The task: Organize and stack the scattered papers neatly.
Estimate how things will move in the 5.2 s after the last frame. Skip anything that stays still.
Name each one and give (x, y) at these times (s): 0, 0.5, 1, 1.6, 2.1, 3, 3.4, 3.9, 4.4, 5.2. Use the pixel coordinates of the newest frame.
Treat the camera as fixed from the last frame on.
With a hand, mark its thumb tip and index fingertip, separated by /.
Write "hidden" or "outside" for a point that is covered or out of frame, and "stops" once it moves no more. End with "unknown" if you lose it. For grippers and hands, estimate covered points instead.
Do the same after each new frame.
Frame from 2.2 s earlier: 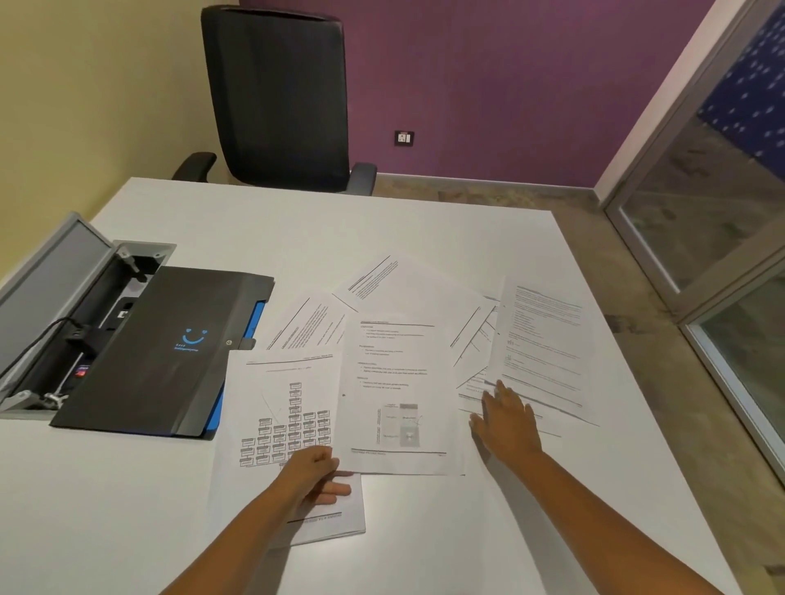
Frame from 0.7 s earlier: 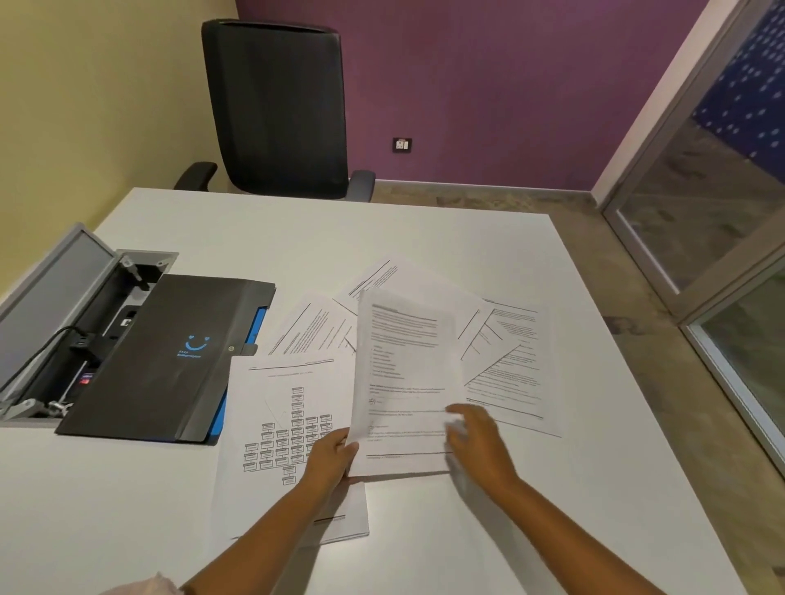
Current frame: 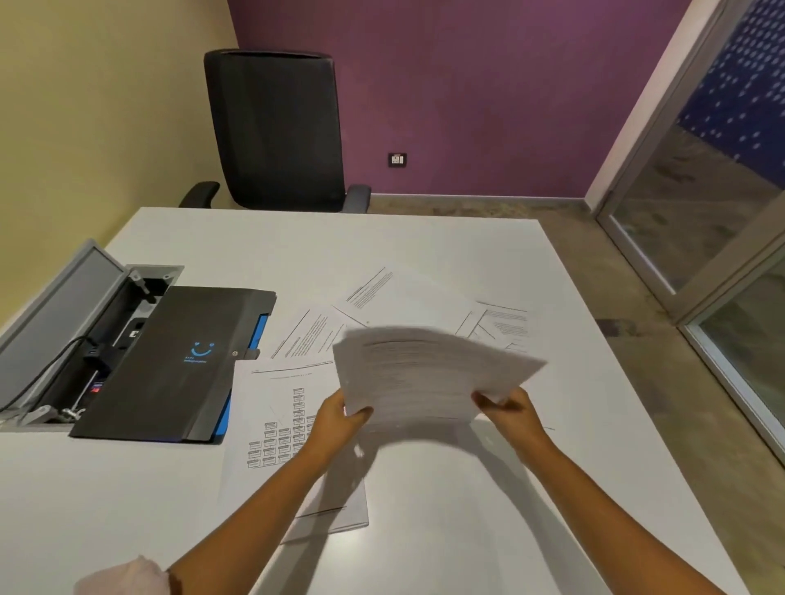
stack of printed papers: (290, 436) (290, 436) (290, 436) (314, 441) (304, 370) (303, 377) (250, 380) (269, 411) (271, 402) (272, 390)
printed sheet with text and list: (423, 378) (400, 381) (323, 396) hidden hidden hidden hidden hidden hidden hidden
printed title sheet: (491, 334) (491, 334) (491, 334) (491, 334) (491, 334) (491, 334) (407, 373) (436, 387) (440, 393) (440, 393)
left hand: (371, 405)/(370, 387) (337, 393)/(341, 391) (262, 403)/(264, 404) (266, 449)/(259, 448) (256, 397)/(256, 375) (285, 418)/(284, 412) (236, 425)/(232, 425) (255, 450)/(251, 450) (251, 427)/(238, 413) (249, 443)/(248, 438)
right hand: (473, 395)/(475, 385) (461, 386)/(452, 379) (381, 418)/(385, 411) (365, 458)/(365, 455) (366, 398)/(374, 381) (363, 414)/(371, 395) (385, 448)/(394, 416) (446, 455)/(459, 431) (460, 454)/(465, 444) (388, 469)/(370, 447)

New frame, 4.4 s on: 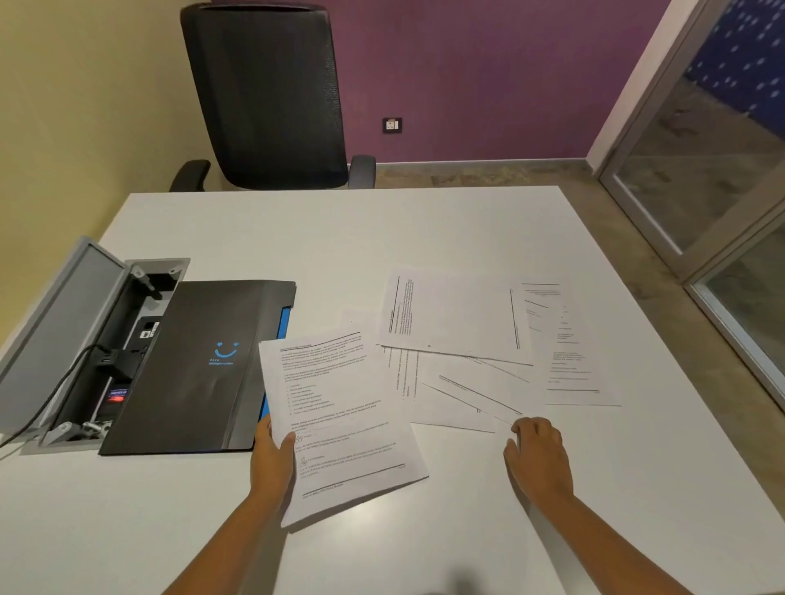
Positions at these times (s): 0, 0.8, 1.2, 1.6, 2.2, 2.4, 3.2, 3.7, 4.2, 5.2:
stack of printed papers: (341, 420) (351, 411) (348, 412) (357, 405) stops
mostly blank printed sheet: (455, 315) (455, 315) (455, 315) (455, 315) (458, 317) (449, 323) (415, 337) (416, 342) (417, 392) (428, 392)
printed title sheet: (491, 380) (491, 380) (491, 380) (492, 384) (503, 379) (488, 388) (422, 424) (415, 425) (480, 375) (491, 384)
left hand: (294, 431)/(277, 416) (293, 447)/(291, 440) (288, 443)/(285, 438) (296, 423)/(296, 411) (299, 426)/(289, 409) (319, 421)/(321, 418) (357, 422)/(359, 434) (341, 427)/(347, 427) (355, 417)/(361, 422) (387, 422)/(387, 409)
right hand: (513, 442)/(515, 430) (443, 464)/(419, 442) (478, 435)/(464, 421) (547, 423)/(552, 423) (534, 430)/(527, 434) (514, 449)/(510, 452) (451, 420)/(457, 427) (434, 432)/(444, 424) (393, 486)/(388, 454) (498, 451)/(519, 465)

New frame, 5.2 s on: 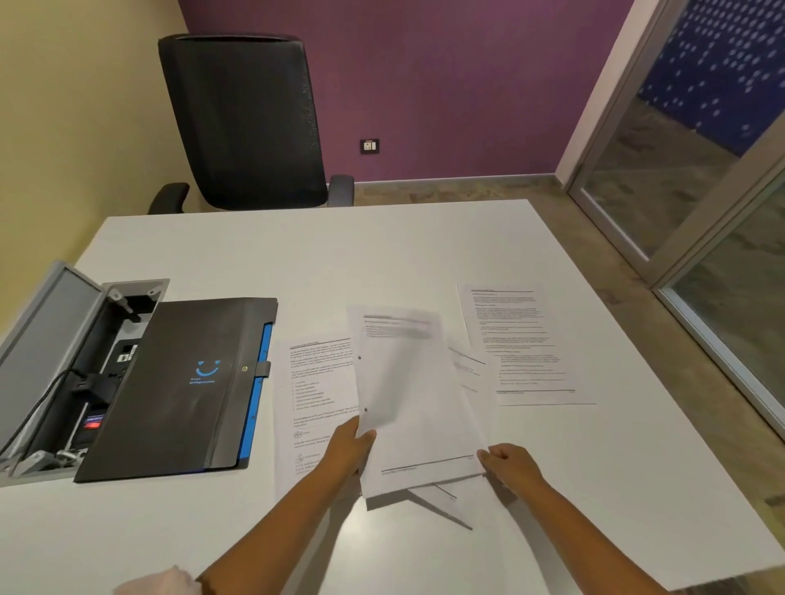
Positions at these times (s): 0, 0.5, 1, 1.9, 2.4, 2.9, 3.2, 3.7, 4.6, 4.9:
stack of printed papers: (321, 407) (321, 407) (321, 407) (338, 419) (357, 387) (365, 383) (338, 387) (322, 428) (337, 413) (313, 411)
mostly blank printed sheet: (411, 399) (380, 308) (422, 375) hidden hidden hidden hidden hidden hidden hidden
printed title sheet: (470, 386) (491, 296) hidden hidden hidden hidden hidden hidden hidden hidden
half-filled printed sheet: (405, 383) (405, 383) (405, 383) (405, 383) (405, 383) (405, 383) (405, 383) (417, 378) (449, 362) (409, 362)
left hand: (371, 430)/(371, 417) (358, 392)/(357, 375) (376, 381)/(367, 367) (292, 445)/(265, 433) (309, 423)/(300, 406) (335, 409)/(327, 394) (298, 416)/(293, 404) (286, 448)/(276, 443) (294, 430)/(281, 422) (342, 414)/(341, 412)
right hand: (480, 453)/(500, 465) (478, 386)/(480, 368) (459, 390)/(467, 379) (398, 438)/(410, 419) (411, 435)/(414, 422) (400, 412)/(408, 392) (436, 428)/(426, 411) (453, 438)/(463, 433) (462, 398)/(463, 398) (400, 410)/(396, 409)

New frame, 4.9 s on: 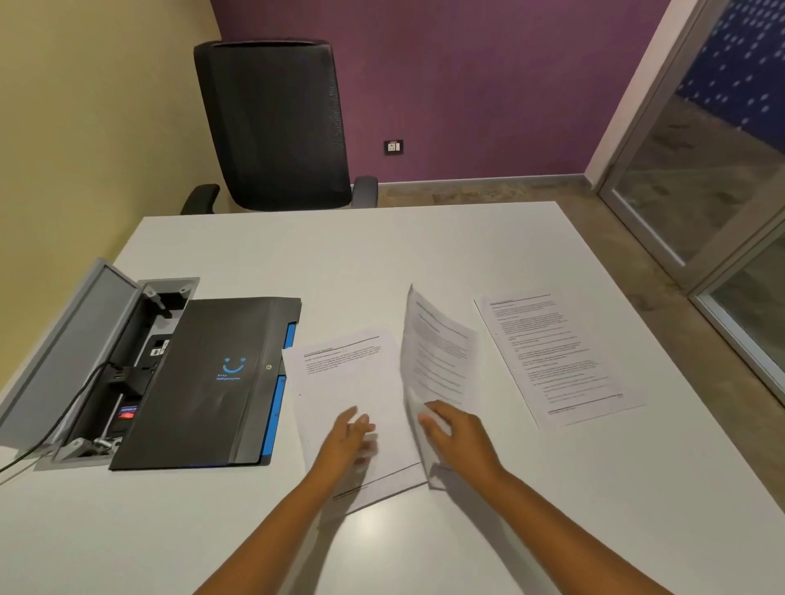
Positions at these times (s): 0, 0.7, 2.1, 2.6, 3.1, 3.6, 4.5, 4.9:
stack of printed papers: (352, 411) (352, 411) (352, 411) (352, 411) (352, 411) (357, 421) (420, 399) (428, 382)
half-filled printed sheet: (438, 374) (430, 419) (425, 345) hidden hidden hidden hidden hidden
densely printed sheet: (552, 356) (552, 354) (484, 391) (472, 383) (408, 395) hidden hidden hidden
left hand: (363, 417)/(362, 414) (377, 460)/(381, 460) (409, 438)/(411, 425) (422, 416)/(417, 391) (356, 424)/(361, 428) (334, 460)/(328, 454) (376, 379)/(367, 362) (374, 380)/(373, 371)
right hand: (421, 415)/(417, 414) (504, 428)/(528, 412) (519, 432)/(517, 417) (499, 416)/(505, 391) (467, 410)/(467, 393) (422, 436)/(436, 421) (444, 387)/(447, 364) (456, 384)/(459, 370)

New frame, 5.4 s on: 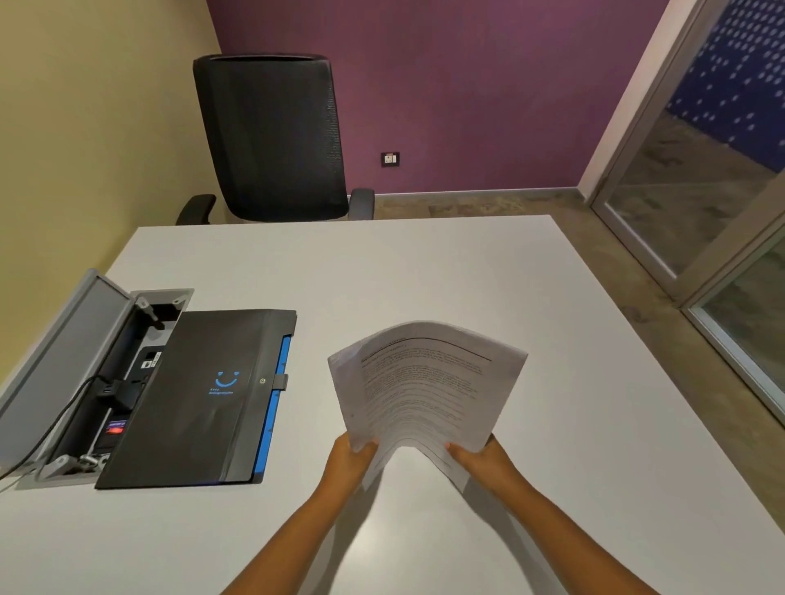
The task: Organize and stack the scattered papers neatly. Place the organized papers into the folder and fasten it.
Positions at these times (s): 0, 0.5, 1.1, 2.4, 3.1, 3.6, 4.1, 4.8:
black and blue folder: (204, 395) (204, 395) (206, 392) (336, 385) (397, 418) (404, 431) stops
stack of printed papers: (423, 395) (421, 400) (446, 393) (452, 395) (446, 516) hidden hidden hidden
left hand: (377, 435)/(384, 432) (295, 420)/(292, 414) (270, 428)/(243, 390) (365, 397)/(360, 361) (433, 433)/(435, 398) (384, 547)/(398, 458) (395, 550)/(376, 465) (389, 530)/(392, 457)
right hand: (444, 441)/(445, 424) (463, 463)/(456, 435) (483, 466)/(478, 440) (449, 430)/(448, 400) (413, 437)/(406, 450) (478, 454)/(479, 425) (469, 447)/(476, 434) (465, 419)/(467, 437)

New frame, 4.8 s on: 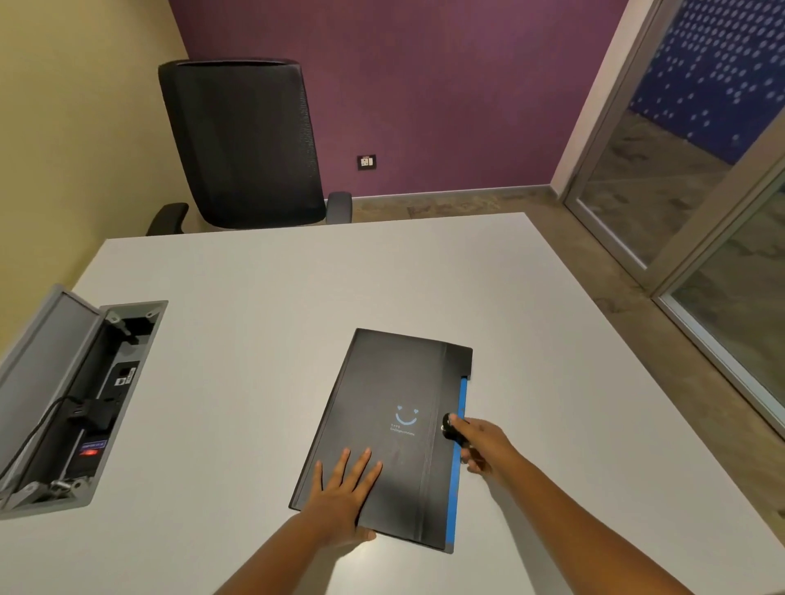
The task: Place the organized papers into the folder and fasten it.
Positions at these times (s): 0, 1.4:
black and blue folder: (389, 433) (369, 418)
left hand: (378, 532)/(378, 459) (373, 513)/(392, 451)
right hand: (449, 416)/(452, 434) (415, 404)/(418, 407)

